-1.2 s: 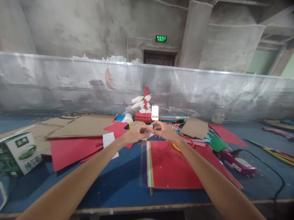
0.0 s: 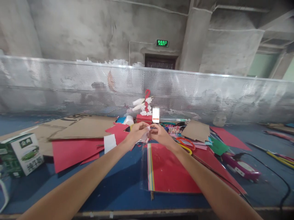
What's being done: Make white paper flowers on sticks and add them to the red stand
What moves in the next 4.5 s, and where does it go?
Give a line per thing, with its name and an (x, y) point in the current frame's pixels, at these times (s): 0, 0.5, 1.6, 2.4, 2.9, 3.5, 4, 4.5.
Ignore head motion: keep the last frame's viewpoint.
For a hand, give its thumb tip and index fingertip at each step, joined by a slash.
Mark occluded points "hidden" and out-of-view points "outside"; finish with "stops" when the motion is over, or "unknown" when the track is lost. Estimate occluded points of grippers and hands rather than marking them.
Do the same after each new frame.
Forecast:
left hand: (150, 128)/(150, 128) (148, 130)/(149, 128) (149, 130)/(149, 127) (145, 131)/(149, 129) (145, 132)/(147, 133) (145, 133)/(146, 134) stops
right hand: (147, 136)/(148, 129) (150, 135)/(149, 131) (149, 136)/(152, 136) (152, 135)/(150, 135) (152, 135)/(151, 136) (149, 134)/(149, 131) (151, 133)/(152, 131) (151, 132)/(152, 130)

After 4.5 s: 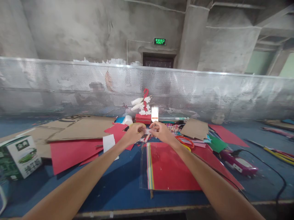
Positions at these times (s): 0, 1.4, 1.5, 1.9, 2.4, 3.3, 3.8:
right hand: (150, 132)/(150, 129) (149, 129)/(148, 129) (149, 129)/(149, 130) (149, 127)/(151, 132) (149, 127)/(150, 130) (149, 130)/(149, 132) (147, 132)/(150, 139)

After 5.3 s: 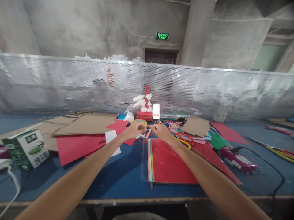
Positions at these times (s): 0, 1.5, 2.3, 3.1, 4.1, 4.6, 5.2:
white paper sheet: (112, 142) (112, 142) (115, 143) (145, 126) (138, 119) (138, 118) (134, 117)
scissors with yellow and red handles: (182, 141) (182, 141) (182, 141) (182, 141) (182, 141) (180, 139) (173, 128)
left hand: (146, 130)/(146, 132) (138, 134)/(137, 134) (116, 130)/(115, 129) (138, 115)/(138, 115) (146, 126)/(148, 124) (146, 126)/(148, 123) (143, 122)/(144, 117)
right hand: (150, 126)/(155, 134) (151, 128)/(155, 135) (151, 130)/(153, 136) (146, 131)/(144, 131) (159, 129)/(161, 127) (176, 142)/(173, 134) (168, 129)/(169, 122)

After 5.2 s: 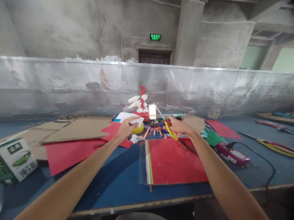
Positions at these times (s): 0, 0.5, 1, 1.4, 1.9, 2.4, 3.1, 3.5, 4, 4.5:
white paper sheet: (130, 119) (129, 117) (132, 118) (133, 118) (132, 118) (133, 117) (136, 119) (136, 118) (139, 120) (140, 121)
scissors with yellow and red handles: (169, 128) (162, 129) (161, 129) (160, 130) (160, 129) (161, 129) (160, 129) stops
right hand: (165, 129)/(165, 122) (160, 134)/(161, 133) (157, 133)/(158, 133) (156, 133)/(158, 133) (157, 133)/(158, 132) (158, 132)/(158, 131) (156, 132)/(158, 132) (157, 132)/(158, 132) (157, 134)/(156, 132) (156, 134)/(155, 131)

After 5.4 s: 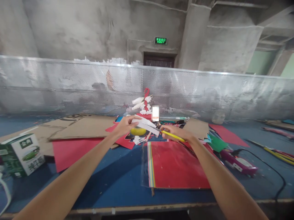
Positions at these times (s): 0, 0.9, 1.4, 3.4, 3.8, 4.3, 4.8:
white paper sheet: (145, 123) (145, 129) (147, 129) (105, 142) stops
scissors with yellow and red handles: (166, 133) (164, 135) (171, 135) (184, 142) stops
left hand: (139, 123)/(141, 119) (145, 130)/(148, 126) (141, 130)/(145, 124) (124, 126)/(125, 124) (148, 130)/(148, 132) stops
right hand: (161, 135)/(161, 134) (159, 139)/(159, 137) (168, 139)/(164, 137) (151, 129)/(152, 129) stops

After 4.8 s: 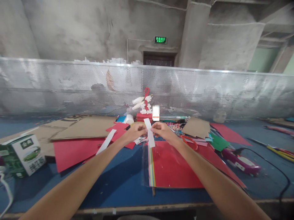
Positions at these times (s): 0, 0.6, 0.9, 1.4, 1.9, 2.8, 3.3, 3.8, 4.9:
white paper strip: (150, 132) (150, 131) (148, 132) (149, 132) (149, 132) (150, 133) (150, 132) (148, 128) (151, 122)
left hand: (149, 130)/(146, 133) (149, 132)/(148, 134) (148, 131)/(147, 133) (149, 130)/(148, 133) (149, 131)/(148, 134) (149, 131)/(148, 134) (151, 132)/(149, 134) (144, 131)/(145, 129) (143, 126)/(142, 126)
right hand: (150, 129)/(152, 130) (149, 129)/(151, 130) (148, 129)/(149, 130) (150, 129)/(150, 131) (150, 129)/(151, 130) (150, 131)/(150, 129) (150, 131)/(150, 128) (153, 130)/(152, 127) (159, 129)/(159, 127)

